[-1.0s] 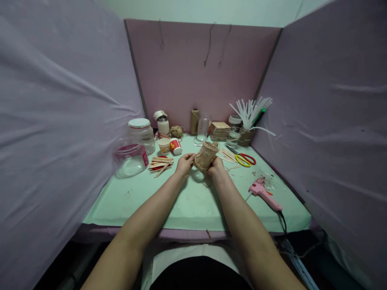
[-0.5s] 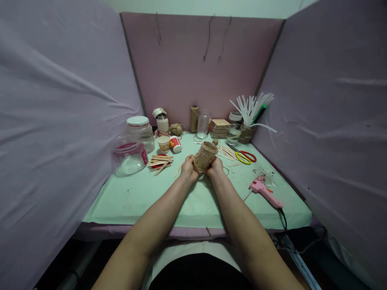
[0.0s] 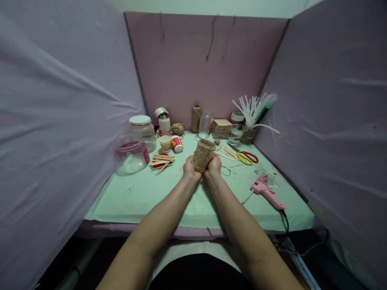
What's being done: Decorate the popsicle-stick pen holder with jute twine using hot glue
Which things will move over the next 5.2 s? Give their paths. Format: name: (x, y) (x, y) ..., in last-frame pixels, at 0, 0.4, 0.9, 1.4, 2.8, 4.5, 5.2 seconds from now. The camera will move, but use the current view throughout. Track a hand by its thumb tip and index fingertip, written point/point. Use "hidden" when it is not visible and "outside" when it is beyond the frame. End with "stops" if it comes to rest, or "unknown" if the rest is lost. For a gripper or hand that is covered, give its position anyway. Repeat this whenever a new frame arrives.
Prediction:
popsicle-stick pen holder: (203, 155) (192, 151) (190, 151) (205, 157) (206, 155) (212, 165) (219, 200)
length of jute twine: (225, 171) (205, 157) (203, 161) hidden hidden (230, 172) (208, 174)
left hand: (195, 154)/(200, 151) (186, 151)/(191, 145) (185, 151)/(189, 145) (195, 156)/(197, 154) (199, 156)/(203, 151) (201, 161)/(202, 161) (207, 174)/(205, 175)

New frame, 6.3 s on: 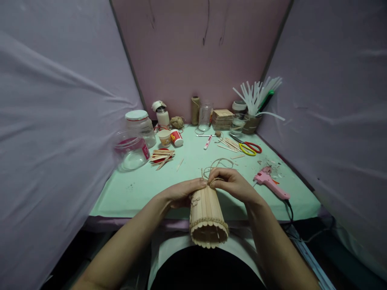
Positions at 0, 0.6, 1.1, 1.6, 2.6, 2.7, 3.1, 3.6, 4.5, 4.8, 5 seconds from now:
popsicle-stick pen holder: (207, 215) (203, 219) (209, 196) (203, 160) (198, 155) stops
length of jute twine: (216, 165) (214, 166) (204, 166) (218, 163) (209, 167) (209, 168) (215, 165) (214, 168) (213, 156) (212, 160) (210, 164)
left hand: (209, 183)/(210, 187) (206, 184)/(213, 193) (198, 164)/(209, 180) (197, 151)/(206, 160) (207, 173)/(204, 170) (210, 172)/(205, 168) (201, 174)/(204, 173) (189, 182)/(191, 187) (200, 178)/(203, 184) (201, 178)/(204, 184) (195, 179)/(200, 183)
right hand: (209, 184)/(210, 185) (207, 189)/(208, 173) (204, 170)/(205, 162) (209, 155)/(213, 152) (209, 166)/(215, 161) (207, 170)/(212, 163) (204, 176)/(204, 166) (207, 182)/(204, 172) (199, 179)/(197, 171) (201, 176)/(198, 173) (207, 172)/(207, 177)

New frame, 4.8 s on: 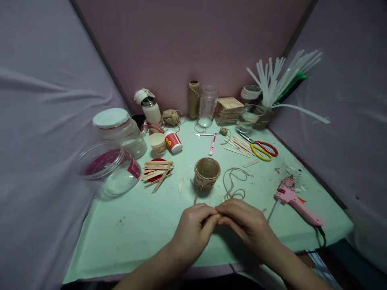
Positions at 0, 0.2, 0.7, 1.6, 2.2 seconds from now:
left hand: (217, 215)/(221, 222) (209, 217)/(215, 217) (180, 196)/(183, 201) (187, 176)/(188, 178) (190, 172)/(197, 174)
right hand: (220, 218)/(215, 214) (226, 207)/(225, 213) (244, 187)/(245, 193) (225, 163)/(224, 166) (217, 161)/(219, 163)

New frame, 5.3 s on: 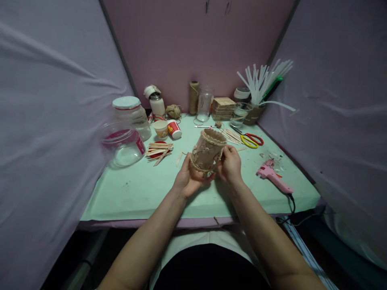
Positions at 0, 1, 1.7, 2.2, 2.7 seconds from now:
popsicle-stick pen holder: (207, 151) (191, 141) (201, 155) (210, 251) (202, 256)
left hand: (191, 151)/(203, 150) (178, 147)/(191, 146) (192, 155)/(207, 158) (205, 205)/(215, 218) (205, 212)/(220, 235)
right hand: (222, 144)/(225, 148) (224, 156)/(226, 160) (220, 152)/(220, 156) (218, 198)/(218, 201) (214, 214)/(212, 213)

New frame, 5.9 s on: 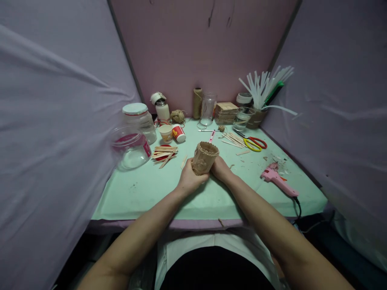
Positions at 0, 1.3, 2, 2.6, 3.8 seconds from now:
popsicle-stick pen holder: (205, 158) (202, 141) stops
length of jute twine: (220, 172) (211, 160) (208, 160) (213, 162) (218, 162)
left hand: (208, 175)/(199, 161) (211, 152)/(199, 143) (203, 157)/(197, 149) (198, 158)/(198, 164) (213, 165)/(214, 166)
right hand: (200, 158)/(197, 153) (213, 154)/(210, 155) (211, 159)/(206, 156) (218, 166)/(216, 165) (216, 164)/(215, 165)

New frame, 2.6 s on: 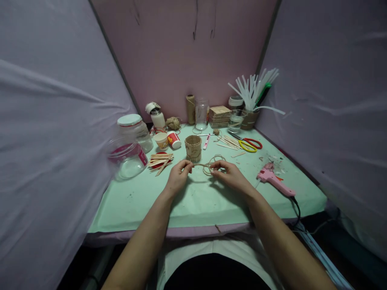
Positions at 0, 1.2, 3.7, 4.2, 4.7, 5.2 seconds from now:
length of jute twine: (207, 167) (211, 167) (213, 166) stops
red and yellow scissors: (246, 143) (246, 143) (233, 214) (223, 202) stops
left hand: (192, 164)/(192, 170) (206, 170)/(207, 171) (195, 166)/(196, 166) (200, 170)/(203, 172) stops
right hand: (211, 171)/(210, 169) (209, 169)/(208, 170) (229, 219)/(227, 226) (216, 198)/(219, 209) stops

